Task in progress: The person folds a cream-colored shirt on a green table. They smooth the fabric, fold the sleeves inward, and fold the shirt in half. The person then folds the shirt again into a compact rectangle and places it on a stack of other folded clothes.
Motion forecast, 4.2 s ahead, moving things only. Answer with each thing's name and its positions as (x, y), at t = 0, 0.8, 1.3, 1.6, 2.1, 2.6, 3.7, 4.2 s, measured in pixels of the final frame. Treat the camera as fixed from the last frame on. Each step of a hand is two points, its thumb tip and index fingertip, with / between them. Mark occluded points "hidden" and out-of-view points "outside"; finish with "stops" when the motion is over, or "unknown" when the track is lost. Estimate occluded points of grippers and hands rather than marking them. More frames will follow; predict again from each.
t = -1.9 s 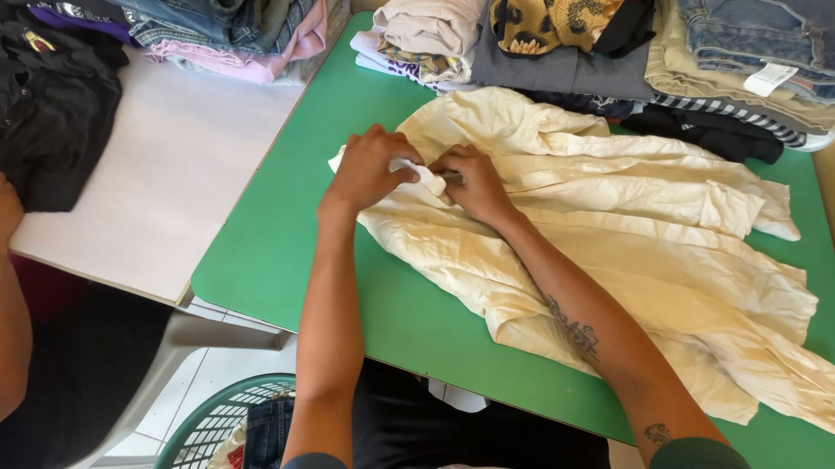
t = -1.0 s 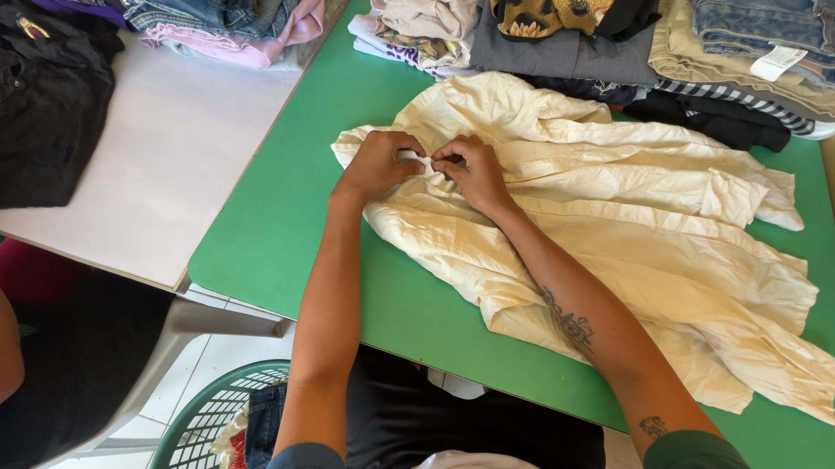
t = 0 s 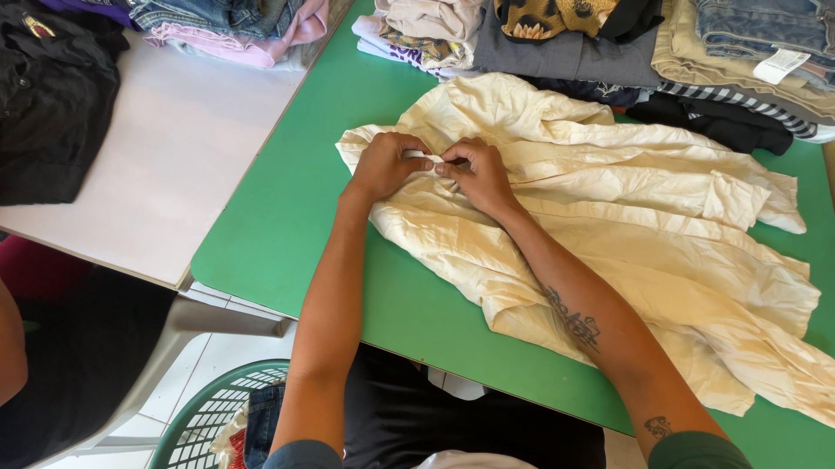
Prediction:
left hand: (427, 165)/(432, 158) (436, 157)/(438, 149) (441, 156)/(440, 152) (436, 151)/(432, 155) (403, 137)/(408, 135) (443, 179)/(448, 177) (441, 167)/(442, 164) (441, 171)/(439, 168)
right hand: (437, 169)/(438, 165) (440, 162)/(445, 151) (431, 170)/(441, 162) (437, 175)/(443, 164) (488, 166)/(488, 162) (475, 159)/(474, 162) (461, 156)/(463, 151) (460, 173)/(463, 167)

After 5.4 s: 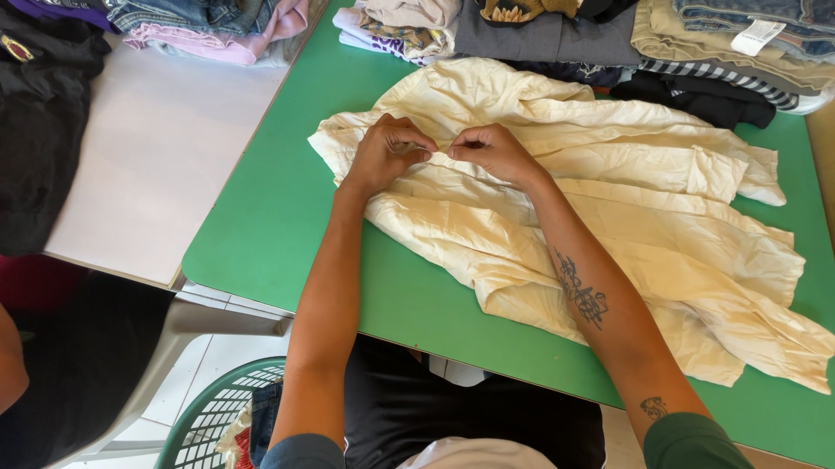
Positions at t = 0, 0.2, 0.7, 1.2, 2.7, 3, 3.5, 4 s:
left hand: (433, 155)/(436, 149) (430, 157)/(435, 152) (428, 160)/(437, 147) (429, 162)/(439, 154) (435, 158)/(427, 165) (431, 168)/(434, 158) stops

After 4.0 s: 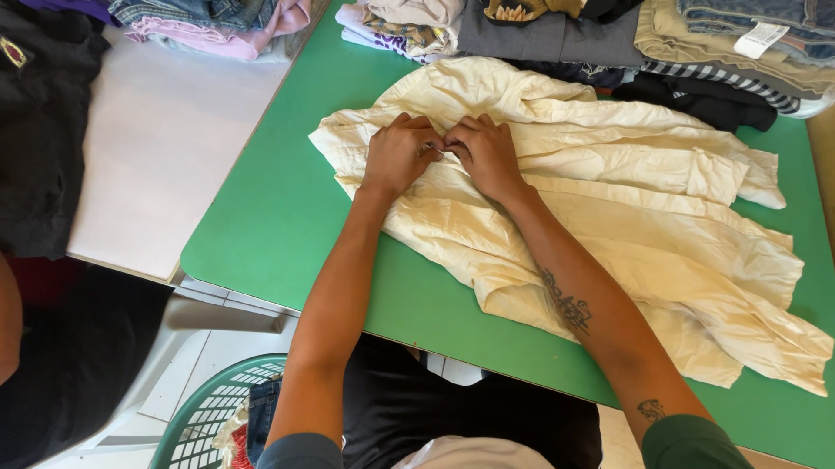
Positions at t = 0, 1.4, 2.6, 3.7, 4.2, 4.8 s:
left hand: (436, 153)/(438, 152) (444, 142)/(442, 144) (446, 135)/(443, 138) stops

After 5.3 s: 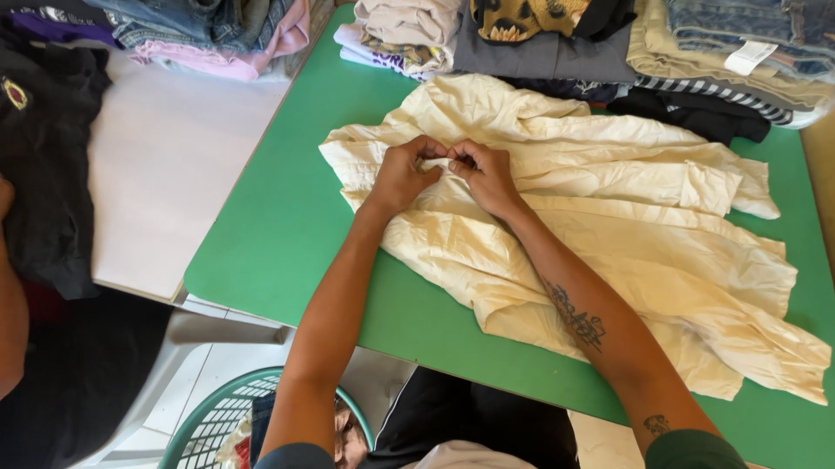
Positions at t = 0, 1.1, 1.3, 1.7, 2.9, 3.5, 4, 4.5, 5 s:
left hand: (444, 172)/(447, 153) (437, 153)/(441, 158) (432, 155)/(440, 154) (444, 178)/(457, 176) (471, 187)/(471, 183) (469, 183)/(466, 182) (469, 177)/(465, 177) (469, 183)/(473, 179) (486, 183)/(487, 181)
right hand: (448, 165)/(448, 158) (442, 172)/(446, 158) (457, 167)/(461, 156) (486, 188)/(479, 174) (489, 174)/(493, 170) (483, 191)/(484, 190) (489, 199)/(493, 192) (500, 204)/(498, 201) (500, 180)/(496, 177)

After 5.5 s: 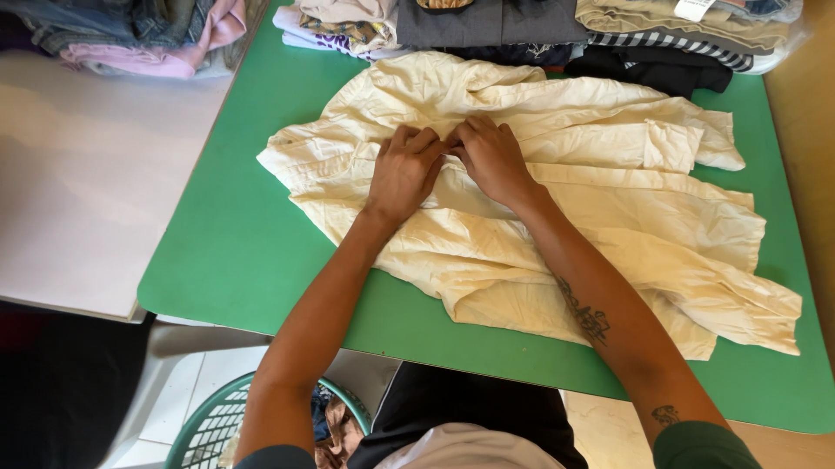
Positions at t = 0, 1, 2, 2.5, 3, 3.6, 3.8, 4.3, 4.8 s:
cream long-sleeved button shirt: (518, 184) (513, 185) (508, 188) (504, 187) (501, 188) (499, 185) (503, 187) stops
left hand: (443, 157)/(444, 155) (442, 153)/(439, 153) (440, 149)/(435, 162) (454, 170)/(464, 169) (463, 173)/(456, 171) (468, 167)/(467, 166) (476, 166)/(467, 165) (479, 160)/(475, 162) (495, 172)/(495, 168)
right hand: (455, 152)/(455, 145) (445, 162)/(447, 151) (442, 171)/(450, 156) (501, 166)/(499, 160) (502, 191)/(505, 183) (500, 158)/(495, 151) (498, 150)/(497, 144) (513, 186)/(515, 184) (522, 173)/(521, 174)

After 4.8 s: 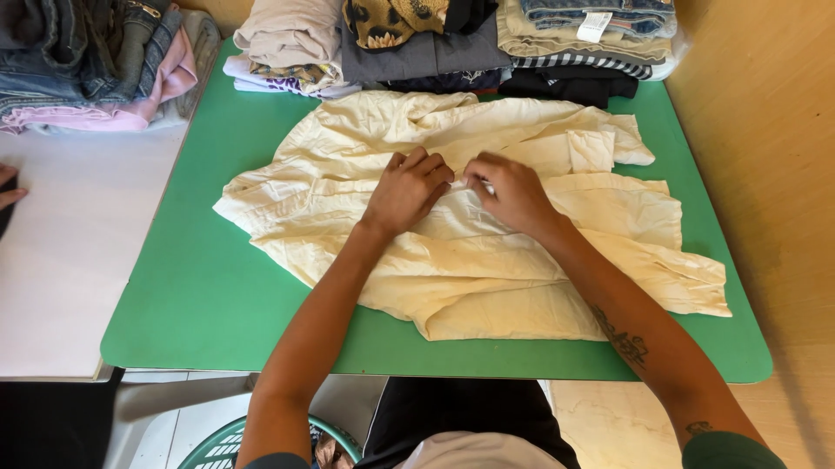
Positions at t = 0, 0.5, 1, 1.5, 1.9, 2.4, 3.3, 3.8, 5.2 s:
right hand: (470, 183)/(469, 185) (450, 174)/(447, 166) (446, 165)/(450, 165) (449, 175)/(443, 170) (447, 183)/(441, 172) (448, 180)/(439, 160) (447, 178)/(445, 172) (442, 183)/(443, 177) (435, 195)/(438, 178)

